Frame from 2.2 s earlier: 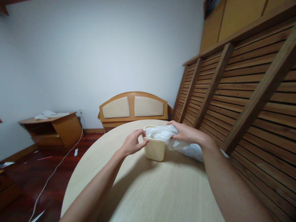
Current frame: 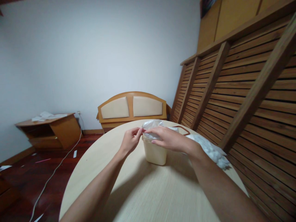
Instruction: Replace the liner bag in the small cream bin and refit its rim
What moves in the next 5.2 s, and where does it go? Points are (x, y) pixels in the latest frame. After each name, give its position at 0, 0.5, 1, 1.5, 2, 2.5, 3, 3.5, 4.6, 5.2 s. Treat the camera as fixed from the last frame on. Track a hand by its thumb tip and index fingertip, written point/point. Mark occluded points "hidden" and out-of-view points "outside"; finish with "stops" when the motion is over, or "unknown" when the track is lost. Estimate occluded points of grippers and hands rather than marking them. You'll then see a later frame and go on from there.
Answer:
small cream bin: (155, 151) (152, 158) stops
thin white liner bag: (153, 128) (152, 131) (153, 135) (154, 137) (157, 137) (152, 140) stops
left hand: (144, 128)/(146, 132) (140, 132)/(141, 131) (140, 139)/(143, 133) (141, 142)/(144, 131) (143, 144)/(145, 134) (142, 129)/(140, 126) (140, 126)/(135, 134) (141, 132)/(138, 130) (138, 129)/(136, 131) (130, 132)/(132, 128)
right hand: (152, 141)/(143, 132) (164, 141)/(156, 133) (171, 152)/(166, 154) (163, 137)/(166, 138) (168, 125)/(168, 128) (158, 128)/(160, 132) (160, 124)/(162, 129) (160, 126)/(160, 129) (165, 122)/(161, 120) (168, 126)/(166, 123)

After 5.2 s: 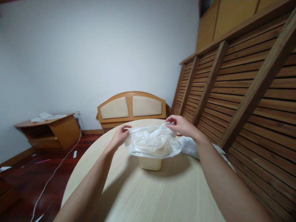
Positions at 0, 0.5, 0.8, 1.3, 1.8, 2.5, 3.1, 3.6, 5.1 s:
small cream bin: (150, 157) (150, 157) (150, 157) (150, 157) (150, 157) (151, 158) (152, 151) stops
left hand: (130, 132)/(132, 127) (137, 130)/(138, 129) (132, 128)/(131, 128) (137, 135)/(138, 137) (136, 127)/(137, 128) (137, 153)/(138, 148) (144, 162)/(145, 156) (144, 164)/(145, 166) (135, 153)/(132, 155)
right hand: (167, 125)/(165, 123) (164, 125)/(164, 121) (166, 121)/(165, 119) (166, 122)/(162, 123) (164, 134)/(161, 132) (160, 168)/(160, 159) (163, 154)/(162, 154) (166, 159)/(166, 162) (167, 150)/(170, 153)

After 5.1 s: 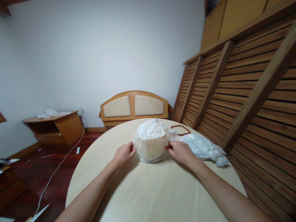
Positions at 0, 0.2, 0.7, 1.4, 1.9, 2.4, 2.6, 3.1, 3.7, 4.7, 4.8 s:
thin white liner bag: (152, 141) (152, 141) (154, 142) (152, 144) (153, 143) (149, 143) (149, 143) (150, 145) stops
left hand: (136, 148)/(133, 151) (133, 144)/(132, 143) (136, 147)/(134, 141) (134, 145)/(133, 139) (145, 146)/(146, 135) (142, 147)/(145, 135) (144, 146)/(144, 136) (144, 145)/(144, 138) (143, 146)/(143, 139) (144, 147)/(145, 141) (144, 147)/(145, 141)
right hand: (167, 147)/(170, 150) (171, 138)/(174, 136) (173, 135)/(175, 134) (170, 146)/(167, 145) (167, 144)/(162, 139) (155, 156)/(154, 152) (156, 151)/(155, 151) (168, 135)/(171, 128) (167, 142)/(166, 137) (165, 143)/(164, 144) (165, 143)/(164, 144)

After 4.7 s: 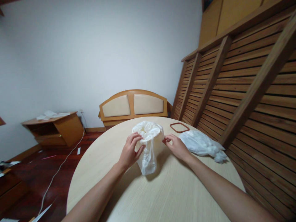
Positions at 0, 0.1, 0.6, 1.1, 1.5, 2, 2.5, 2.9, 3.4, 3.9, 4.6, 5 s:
small cream bin: (148, 146) (148, 146) (148, 146) (148, 146) (148, 147) (150, 148) (152, 148) (152, 147) (155, 150) (155, 150) (154, 150) (149, 147)
thin white liner bag: (148, 144) (148, 144) (149, 145) (149, 144) (150, 144) (152, 147) (153, 147) (155, 148) (158, 153) (159, 154) (159, 155) (153, 151)
left hand: (143, 145)/(143, 139) (143, 145)/(143, 139) (145, 146)/(145, 141) (146, 149)/(149, 142) (139, 143)/(142, 136) (141, 145)/(142, 138) (142, 147)/(143, 140) (142, 148)/(143, 141) (143, 150)/(145, 139) (144, 150)/(144, 138) (143, 150)/(146, 142) (141, 145)/(142, 139)
right hand: (164, 140)/(163, 142) (164, 140)/(163, 142) (165, 137)/(165, 129) (154, 150)/(152, 138) (155, 150)/(154, 141) (161, 132)/(159, 128) (156, 124)/(156, 125) (157, 121)/(156, 121) (149, 124)/(149, 128) (153, 120)/(152, 123) (151, 125)/(148, 123) (146, 133)/(146, 131)

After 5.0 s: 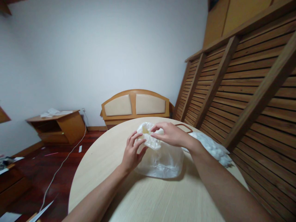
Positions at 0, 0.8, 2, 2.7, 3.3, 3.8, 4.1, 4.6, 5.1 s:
small cream bin: (152, 149) (151, 149) (148, 149) (150, 150) (152, 151) (153, 150) (157, 152) (161, 154) (160, 154)
thin white liner bag: (157, 154) (156, 152) (152, 150) (152, 151) (153, 151) (156, 152) (161, 156) (164, 158) (165, 160)
left hand: (145, 146)/(146, 141) (141, 143)/(142, 142) (140, 144)/(143, 140) (153, 157)/(154, 154) (156, 161)/(157, 159) (154, 156)/(155, 154) (155, 160)/(157, 157) (154, 157)/(156, 156) (147, 144)/(143, 134)
right hand: (151, 135)/(150, 132) (155, 149)/(154, 148) (157, 145)/(154, 144) (156, 133)/(156, 126) (162, 133)/(159, 131) (159, 134)/(160, 128) (152, 133)/(146, 130) (156, 128)/(158, 134) (153, 131)/(154, 134)

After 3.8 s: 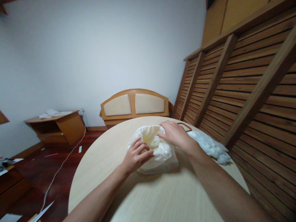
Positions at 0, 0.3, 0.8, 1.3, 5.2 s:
small cream bin: (152, 149) (156, 151) (159, 153) (159, 153) (156, 152)
thin white liner bag: (154, 151) (159, 155) (163, 157) (163, 159) (158, 156)
left hand: (153, 155)/(154, 153) (154, 159)/(156, 156) (152, 156)/(155, 154) (145, 143)/(141, 133) (142, 146)/(144, 134)
right hand: (157, 133)/(158, 127) (151, 132)/(144, 130) (154, 127)/(156, 133) (151, 130)/(152, 133) (151, 148)/(149, 149)

